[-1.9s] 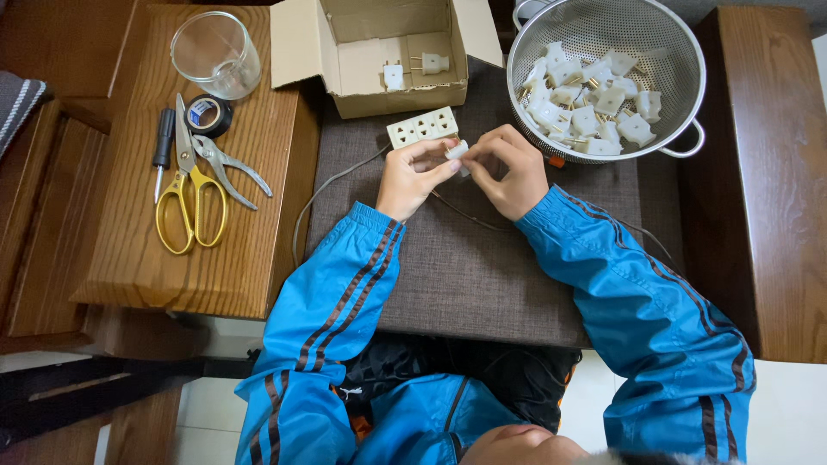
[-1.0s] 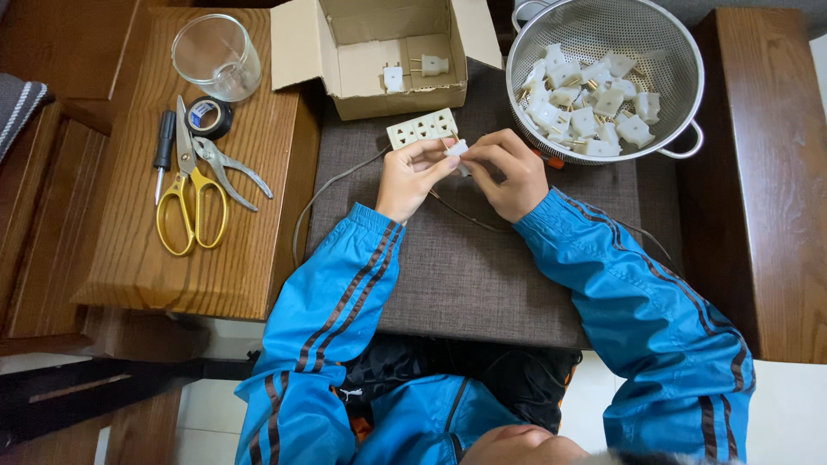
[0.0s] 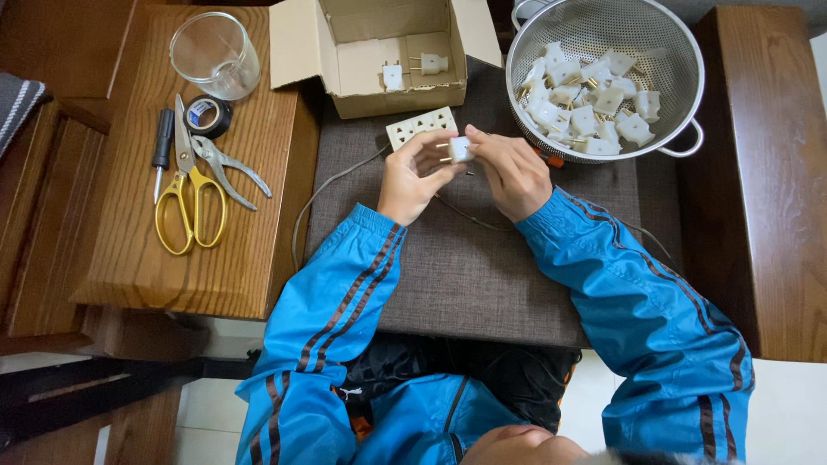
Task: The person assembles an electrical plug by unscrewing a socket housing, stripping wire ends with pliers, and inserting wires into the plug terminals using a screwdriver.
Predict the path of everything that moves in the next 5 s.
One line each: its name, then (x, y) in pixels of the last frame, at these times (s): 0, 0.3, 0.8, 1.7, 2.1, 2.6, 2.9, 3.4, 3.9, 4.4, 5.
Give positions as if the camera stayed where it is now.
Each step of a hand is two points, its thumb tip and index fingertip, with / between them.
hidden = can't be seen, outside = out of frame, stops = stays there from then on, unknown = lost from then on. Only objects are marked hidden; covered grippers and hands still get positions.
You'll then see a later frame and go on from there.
white two-pin plug: (460, 150) (461, 158) (461, 166) (440, 145) (446, 146) (442, 145) (453, 157) (453, 161) (450, 150) (427, 130) (421, 127)
orange screwdriver: (548, 158) (548, 158) (548, 158) (548, 158) (548, 158) (548, 158) (548, 158) (548, 158) (548, 158) (548, 158) (497, 152)
left hand: (469, 168)/(456, 131) (471, 173)/(457, 145) (461, 168)/(465, 152) (440, 140)/(437, 132) (449, 149)/(439, 144) (438, 142)/(438, 148) (448, 152)/(447, 158) (454, 157)/(454, 161) (450, 143)/(452, 149) (426, 131)/(426, 127) (419, 129)/(422, 122)
right hand: (473, 151)/(467, 146) (473, 157)/(467, 149) (468, 163)/(466, 154) (470, 174)/(474, 166) (471, 176)/(474, 172) (471, 155)/(466, 150) (466, 160)/(464, 159) (466, 162)/(463, 159) (465, 168)/(457, 158) (493, 154)/(492, 132) (497, 159)/(502, 157)

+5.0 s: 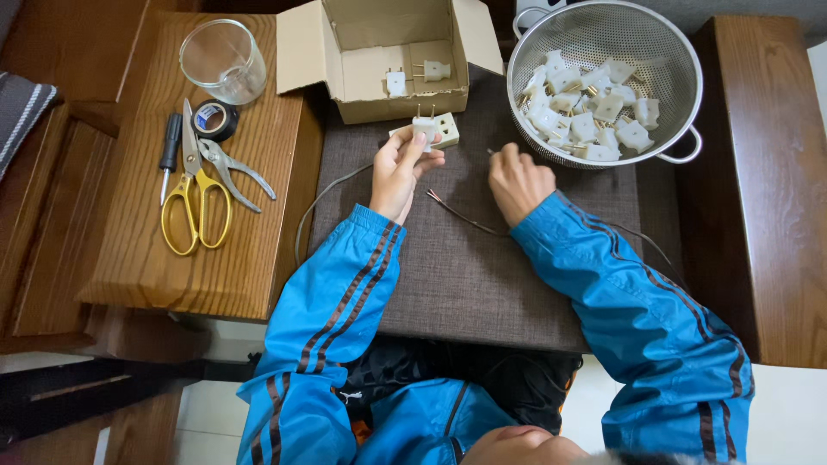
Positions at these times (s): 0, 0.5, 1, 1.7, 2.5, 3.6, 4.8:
orange screwdriver: (496, 154) (497, 177) (479, 136) (466, 139) (473, 142) (472, 150) (489, 145)
left hand: (422, 134)/(425, 128) (421, 133)/(418, 132) (412, 131)/(408, 130) (423, 132)/(420, 119) (428, 135)/(420, 128) (433, 140)/(420, 133) (440, 145)/(426, 140)
right hand: (499, 164)/(503, 163) (515, 185)/(520, 189) (491, 152)/(492, 141) (481, 152)/(480, 140) (483, 152)/(481, 141) (478, 166)/(477, 153) (506, 134)/(504, 140)

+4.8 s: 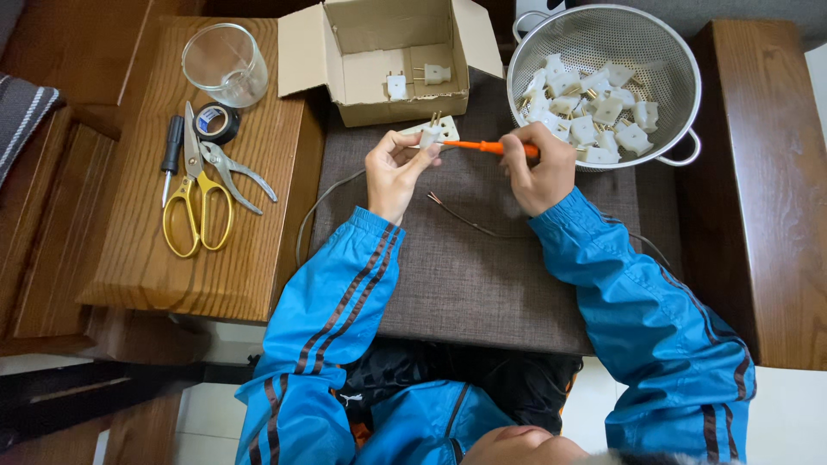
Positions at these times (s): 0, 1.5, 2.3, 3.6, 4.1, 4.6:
right hand: (506, 136)/(504, 143) (492, 144)/(497, 138) (486, 153)/(490, 145) (481, 154)/(481, 146) (484, 150)/(484, 150) (481, 150)/(483, 137)

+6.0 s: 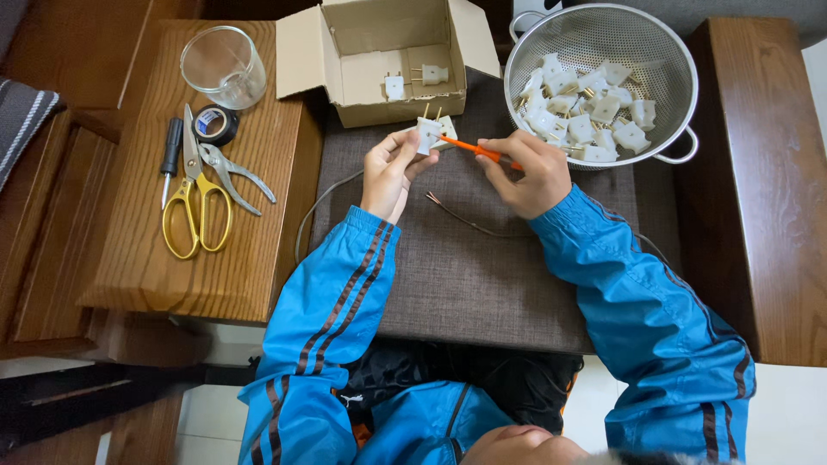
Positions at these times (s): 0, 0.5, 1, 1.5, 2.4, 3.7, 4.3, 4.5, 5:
white two-pin plug: (428, 134) (428, 135) (428, 136) (428, 133) (393, 40) (374, 79) stops
orange screwdriver: (479, 151) (477, 154) (481, 153) (484, 152) (529, 151) stops
white two-pin plug: hidden hidden hidden hidden hidden hidden (605, 75) (545, 121) (462, 144)
left hand: (415, 130)/(424, 135) (421, 133)/(425, 136) (426, 138)/(425, 140) (428, 141)/(423, 137) (398, 45)/(395, 35) (428, 139)/(460, 115) (435, 140)/(454, 128) (448, 146)/(456, 130) (460, 157)/(452, 135)
right hand: (480, 157)/(480, 143) (479, 160)/(478, 149) (480, 159)/(479, 146) (482, 153)/(480, 143) (458, 185)/(451, 179) (623, 94)/(633, 56) (609, 73)/(610, 63) (536, 104)/(529, 97) (460, 167)/(464, 147)

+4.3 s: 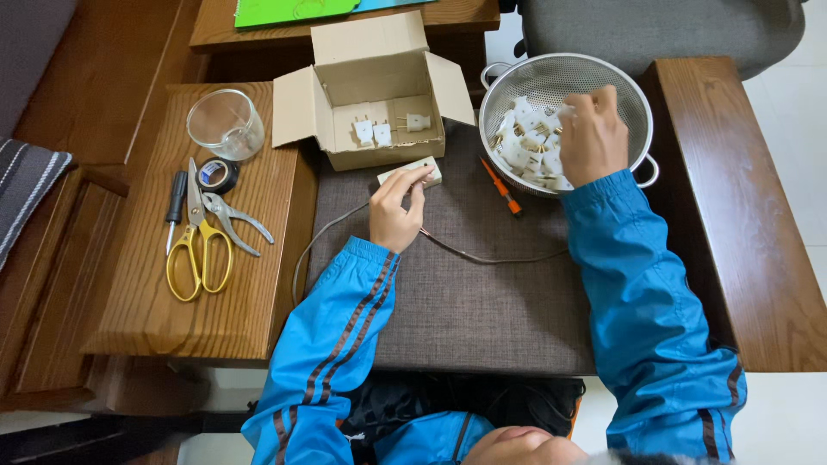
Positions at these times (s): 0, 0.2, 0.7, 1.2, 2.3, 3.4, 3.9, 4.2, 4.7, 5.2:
white two-pin plug: (567, 115) (517, 157) (444, 181) (445, 185) (454, 184) (447, 194) stops
left hand: (418, 180)/(434, 168) (430, 184)/(437, 169) (443, 193)/(435, 174) (447, 196)/(440, 181) (397, 409)/(498, 420) (356, 443)/(455, 437) (349, 448)/(443, 434) (343, 447)/(430, 433) (339, 448)/(418, 430) (348, 445)/(414, 427)
right hand: (571, 112)/(570, 104) (507, 143)/(500, 138) (443, 202)/(445, 185) (445, 204)/(448, 187) (447, 200)/(461, 181) (442, 209)/(452, 187) stops

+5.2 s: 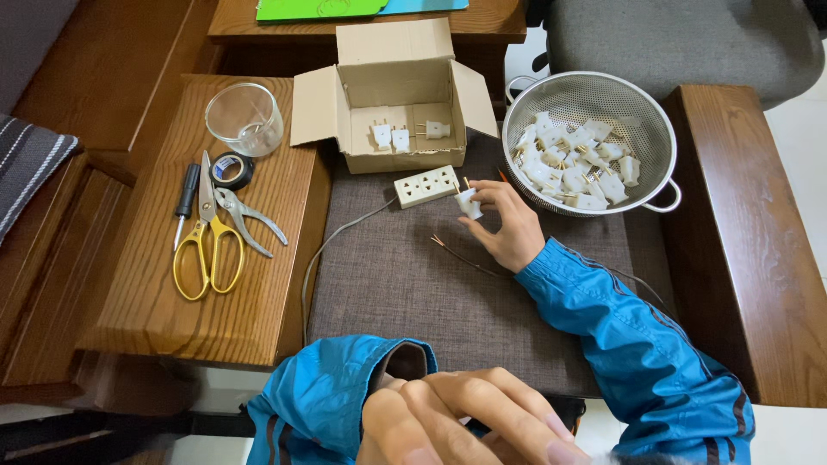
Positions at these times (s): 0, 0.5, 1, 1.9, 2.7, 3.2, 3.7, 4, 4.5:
orange screwdriver: (503, 177) (503, 177) (503, 177) (503, 177) (503, 177) (503, 177) (515, 190) (493, 195) (496, 167)
white two-pin plug: (469, 203) (469, 204) (469, 204) (466, 202) (425, 173) (414, 167) (413, 168) (410, 162) (427, 166)
left hand: outside/(488, 459) (400, 464)/(463, 445) (454, 449)/(512, 428) (471, 202)/(463, 181) (430, 179)/(417, 153) (417, 170)/(405, 149) (416, 171)/(404, 153) (416, 167)/(400, 149) (431, 174)/(416, 146)
right hand: (463, 218)/(475, 197) (463, 217)/(475, 197) (462, 219)/(474, 197) (458, 221)/(474, 207) (449, 261)/(457, 247) (480, 218)/(481, 203) (504, 212)/(508, 207) (498, 215)/(503, 205) (520, 180)/(512, 161)

